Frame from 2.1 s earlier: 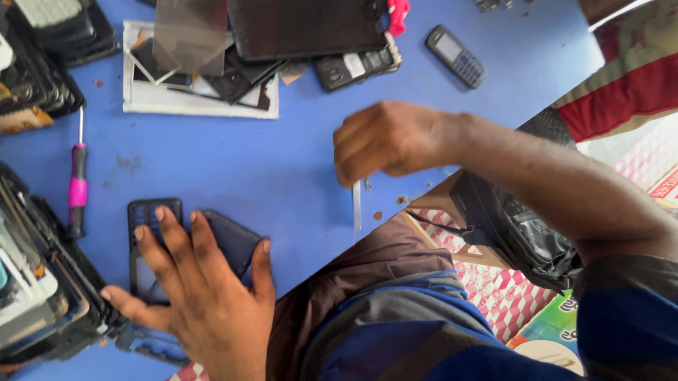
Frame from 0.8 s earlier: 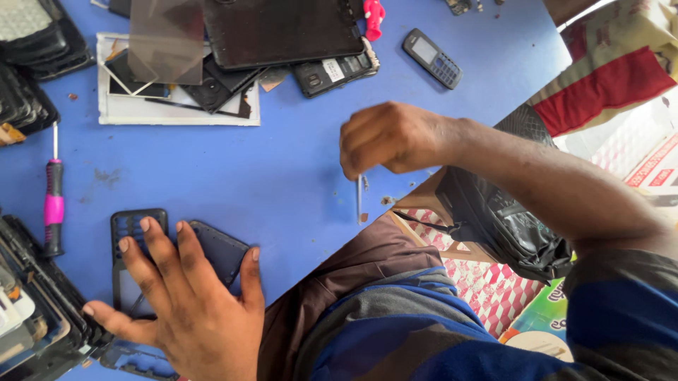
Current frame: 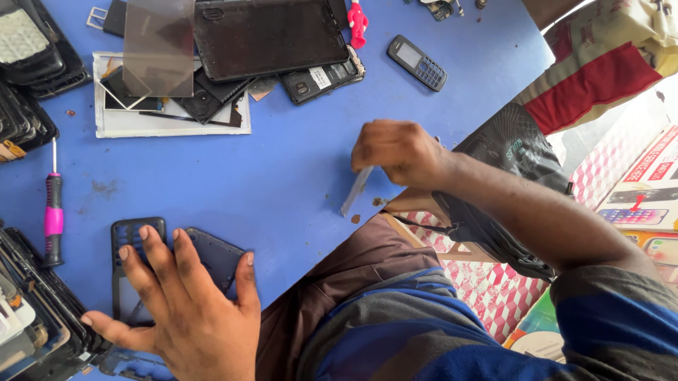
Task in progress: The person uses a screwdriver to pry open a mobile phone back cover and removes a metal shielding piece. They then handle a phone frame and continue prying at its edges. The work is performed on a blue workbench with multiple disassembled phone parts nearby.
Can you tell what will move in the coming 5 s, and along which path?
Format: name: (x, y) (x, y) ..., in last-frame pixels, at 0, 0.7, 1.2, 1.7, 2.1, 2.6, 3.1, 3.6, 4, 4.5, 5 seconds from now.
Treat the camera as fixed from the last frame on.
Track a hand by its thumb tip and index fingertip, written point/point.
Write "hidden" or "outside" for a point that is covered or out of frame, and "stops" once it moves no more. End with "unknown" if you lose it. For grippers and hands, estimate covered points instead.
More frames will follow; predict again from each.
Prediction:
thin silver metal shielding sheet: (357, 188) (360, 206) (386, 214) (389, 205) (385, 192) (401, 145) (393, 163) (389, 183) (390, 191) (397, 170) (407, 184)
left hand: (245, 252)/(175, 238) (260, 252)/(188, 248) (266, 245)/(194, 246) (249, 264)/(195, 257) (260, 256)/(188, 251) (258, 252)/(186, 248) (257, 255)/(186, 251) (256, 253)/(184, 247) (263, 247)/(188, 245) (260, 257)/(192, 251) (265, 252)/(187, 250)
right hand: (387, 159)/(362, 167) (363, 177)/(355, 189) (379, 204)/(373, 197) (383, 184)/(383, 184) (399, 158)/(387, 170) (424, 134)/(405, 119) (410, 155)/(395, 139) (415, 166)/(392, 164) (404, 169)/(385, 171) (421, 158)/(397, 148) (422, 176)/(412, 160)

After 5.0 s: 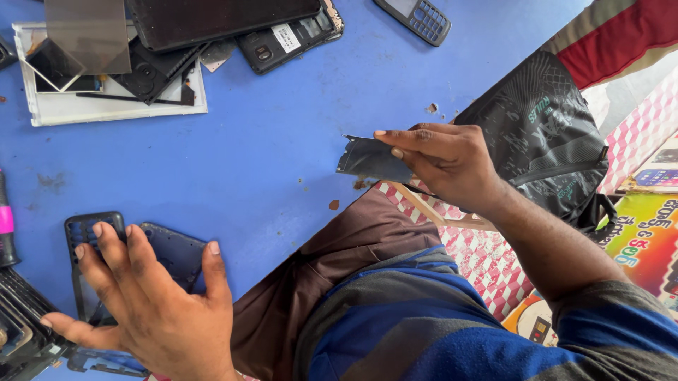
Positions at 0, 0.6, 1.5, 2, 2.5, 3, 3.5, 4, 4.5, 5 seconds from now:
thin silver metal shielding sheet: (377, 160) (377, 161) (370, 165) (361, 161) (356, 163) (359, 167) (358, 168) (365, 161) (379, 163) (380, 166)
right hand: (397, 150)/(382, 132) (397, 151)/(384, 134) (396, 156)/(378, 144) (378, 168)/(364, 142) (389, 138)/(348, 135) (395, 142)/(353, 143) (398, 145)/(353, 142) (399, 142)/(361, 135) (398, 149)/(381, 134) (401, 153)/(383, 139)

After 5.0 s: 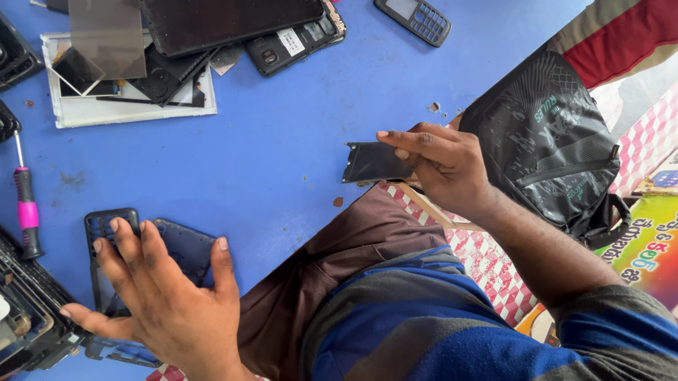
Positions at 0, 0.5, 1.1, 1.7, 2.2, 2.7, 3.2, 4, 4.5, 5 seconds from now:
thin silver metal shielding sheet: (381, 162) (378, 164) (372, 158) (370, 161) (376, 158) (377, 156) (413, 131) (427, 104) (382, 114) (282, 135)
left hand: (218, 236)/(147, 226) (217, 236)/(147, 227) (215, 236)/(145, 227) (214, 236)/(145, 232) (213, 236)/(141, 229) (211, 240)/(142, 234) (201, 239)/(127, 233) (287, 218)/(267, 202) (272, 218)/(256, 201) (269, 215)/(250, 196)
right hand: (403, 148)/(384, 135) (408, 147)/(377, 136) (393, 142)/(369, 130) (393, 141)/(367, 130) (395, 139)/(375, 126) (392, 141)/(376, 125) (435, 119)/(431, 97) (433, 96)/(437, 68) (404, 104)/(410, 104) (329, 129)/(326, 131)

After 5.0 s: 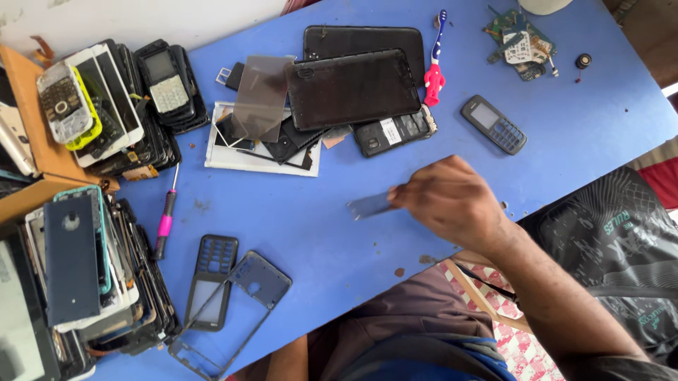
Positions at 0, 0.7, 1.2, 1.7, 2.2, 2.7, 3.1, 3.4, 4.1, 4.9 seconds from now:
thin silver metal shielding sheet: (378, 204) (422, 124) (299, 114) (335, 37) (308, 103) (254, 114) (223, 124) stops
dark blue hollow smartphone frame: (231, 316) (231, 316) (231, 316) (231, 316) (226, 308) (261, 306) (273, 291) (281, 286) (281, 265) (281, 265)
pink and black screwdriver: (167, 215) (167, 215) (167, 215) (167, 215) (167, 215) (167, 215) (167, 215) (167, 215) (167, 215) (127, 227)
left hand: (329, 263)/(318, 243) (333, 267)/(319, 244) (342, 335)/(325, 305) (226, 372)/(143, 370) (231, 372)/(154, 376) (262, 364)/(208, 358) (276, 344)/(228, 328) (284, 337)/(239, 313) (176, 262)/(152, 244) (130, 276)/(107, 256)
right hand: (408, 205)/(406, 206) (440, 132)/(461, 74) (306, 106)/(298, 109) (366, 67)/(357, 68) (326, 118)/(318, 93) (328, 143)/(308, 102) (395, 57)/(383, 62) (409, 51)/(398, 65) (343, 78)/(339, 85) (341, 84)/(344, 90)

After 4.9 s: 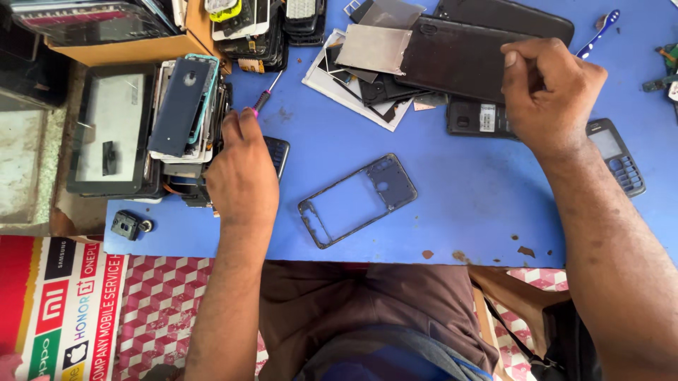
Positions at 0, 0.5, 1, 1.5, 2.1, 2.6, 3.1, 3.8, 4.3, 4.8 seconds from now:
dark blue hollow smartphone frame: (357, 201) (357, 201) (357, 201) (357, 201) (352, 216) (344, 200) (345, 180) (362, 148) (361, 152) (370, 149)
pink and black screwdriver: (257, 106) (266, 116) (287, 130) (413, 96) (429, 114) (419, 123) (424, 109) (412, 119) (414, 121) (424, 126)
left hand: (251, 138)/(244, 114) (251, 137)/(244, 123) (307, 130)/(287, 104) (352, 67)/(329, 38) (377, 173)/(371, 139) (367, 147)/(357, 118) (368, 122)/(371, 104) (370, 86)/(382, 55) (364, 92)/(376, 64) (368, 89)/(371, 60)
right hand: (515, 51)/(514, 58) (517, 44)/(513, 51) (443, 81)/(451, 52) (371, 111)/(378, 103) (401, 110)/(403, 105) (395, 114)/(393, 90) (394, 106)/(395, 82) (386, 111)/(386, 88) (390, 111)/(393, 91) (391, 110)/(393, 99)

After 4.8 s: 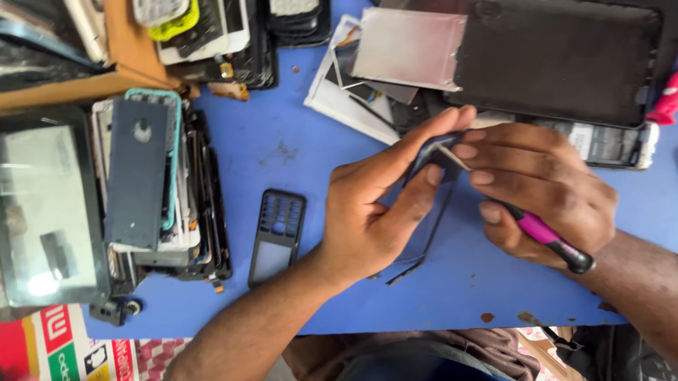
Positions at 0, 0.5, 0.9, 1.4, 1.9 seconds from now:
pink and black screwdriver: (521, 216) (512, 218) (493, 226) (506, 215) (502, 232)
left hand: (440, 173)/(443, 120) (438, 169)/(442, 117) (433, 157)/(437, 114) (433, 160)/(444, 114) (442, 164)/(458, 118)
right hand: (470, 190)/(475, 176) (462, 198)/(469, 179) (459, 184)/(463, 182) (465, 192)/(470, 179) (458, 200)/(464, 196)

